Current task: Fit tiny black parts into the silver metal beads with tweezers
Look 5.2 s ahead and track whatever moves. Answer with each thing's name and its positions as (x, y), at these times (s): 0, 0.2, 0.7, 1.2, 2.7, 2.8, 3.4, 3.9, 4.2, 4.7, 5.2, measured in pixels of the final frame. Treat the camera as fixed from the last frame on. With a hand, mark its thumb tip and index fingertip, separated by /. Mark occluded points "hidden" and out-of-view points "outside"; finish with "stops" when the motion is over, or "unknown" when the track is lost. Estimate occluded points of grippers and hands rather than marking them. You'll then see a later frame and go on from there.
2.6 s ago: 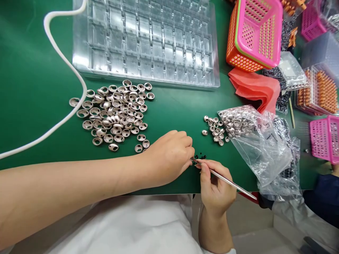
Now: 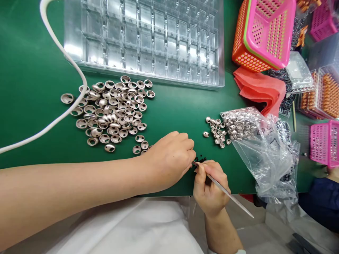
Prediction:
metal tweezers: (224, 190) (223, 189) (222, 177) (247, 181) (231, 181) (228, 182) (223, 177) (222, 178) (221, 182) (224, 180) (223, 178)
silver metal bead: (193, 164) (193, 163) (193, 163) (199, 162) (190, 156) stops
left hand: (192, 160)/(186, 163) (192, 159)/(186, 164) (191, 159)/(186, 163) (196, 165)/(198, 161) (189, 155)/(190, 157) stops
right hand: (199, 169)/(200, 168) (198, 168)/(198, 167) (198, 164)/(197, 166) (232, 168)/(232, 172) (207, 168)/(212, 163) (204, 169)/(209, 164) (201, 166)/(203, 162) (200, 166)/(201, 162) (198, 166)/(200, 163) (201, 166)/(202, 163) (200, 164)/(203, 161)

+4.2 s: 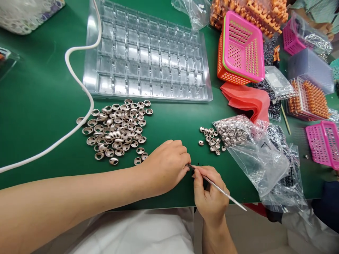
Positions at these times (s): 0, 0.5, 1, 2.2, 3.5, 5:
metal tweezers: (218, 188) (221, 186) (220, 183) (218, 183) (221, 177) (219, 180)
right hand: (196, 174)/(196, 171) (199, 173)/(199, 170) (198, 171)/(200, 168) (197, 170)/(196, 169) (199, 167)/(199, 167) (197, 169)/(197, 169)

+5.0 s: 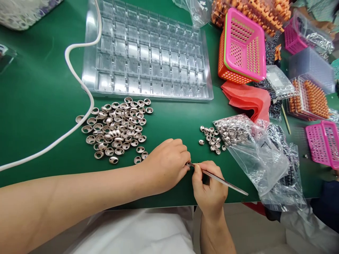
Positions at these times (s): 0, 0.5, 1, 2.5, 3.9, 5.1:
metal tweezers: (219, 179) (245, 182) (243, 182) (242, 182) (241, 180) (240, 187)
silver metal bead: (189, 164) (198, 170) (198, 168) (199, 144) hidden hidden
left hand: (188, 165)/(186, 166) (197, 172)/(199, 170) (195, 170)/(199, 168) (201, 142)/(198, 149) (190, 160)/(192, 160) (154, 126)/(159, 124)
right hand: (197, 168)/(197, 169) (225, 168)/(228, 172) (222, 170)/(224, 173) (223, 171)/(223, 172) (221, 169)/(221, 168) (228, 185)/(217, 174)

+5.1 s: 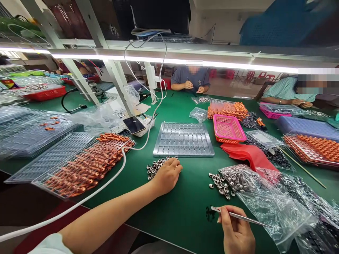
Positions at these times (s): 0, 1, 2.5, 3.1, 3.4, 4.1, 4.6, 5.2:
metal tweezers: (239, 217) (240, 217) (249, 219) (244, 215) (236, 207) (255, 219) (244, 220) (237, 218)
silver metal bead: (211, 186) (211, 186) hidden (204, 197) stops
left hand: (179, 170)/(182, 170) (177, 170)/(178, 167) (200, 197)/(206, 202) (203, 201)/(205, 197) (202, 202)/(204, 197) (201, 200)/(203, 199) stops
right hand: (224, 207)/(224, 210) (223, 205)/(224, 209) (231, 207)/(232, 209) (229, 207)/(228, 208) (225, 206)/(239, 194) (253, 222)/(244, 212) (238, 216)/(234, 210) (230, 214)/(230, 211)

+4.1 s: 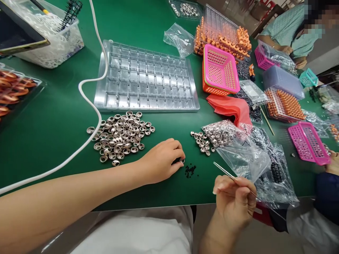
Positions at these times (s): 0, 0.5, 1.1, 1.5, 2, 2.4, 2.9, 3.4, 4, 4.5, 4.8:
metal tweezers: (246, 188) (227, 180) (220, 178) (223, 182) (221, 184) (220, 183) (219, 185) (221, 184) (218, 185) stops
right hand: (243, 189)/(236, 181) (221, 177)/(217, 171) (213, 175)/(212, 171) (212, 177)/(214, 176) (209, 179)/(213, 178) (209, 178)/(211, 178) (207, 181)/(210, 178) (208, 179)/(212, 178) (205, 181)/(208, 178) stops

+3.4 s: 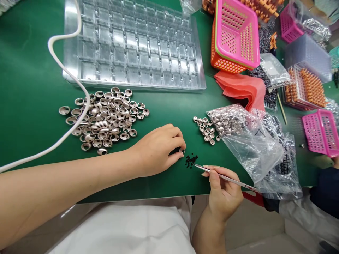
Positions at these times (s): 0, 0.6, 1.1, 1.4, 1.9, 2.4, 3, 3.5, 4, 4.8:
metal tweezers: (226, 177) (223, 178) (224, 179) (224, 181) (222, 181) (225, 182) (224, 169) (225, 171) (226, 172) (219, 179)
left hand: (181, 152)/(182, 152) (181, 152)/(182, 151) (181, 152)/(183, 151) (181, 151)/(182, 151) (181, 152)/(182, 151) (181, 152)/(183, 151) (180, 153)/(184, 152) (181, 162)/(181, 152) (179, 156)/(183, 154) (179, 156)/(181, 154)
right hand: (211, 171)/(215, 170) (207, 173)/(211, 170) (208, 172)/(213, 171) (208, 174)/(212, 173) (205, 175)/(209, 172) (209, 175)/(213, 175) (208, 161)/(213, 160) (209, 163)/(215, 162) (209, 164)/(215, 162) (203, 171)/(207, 171)

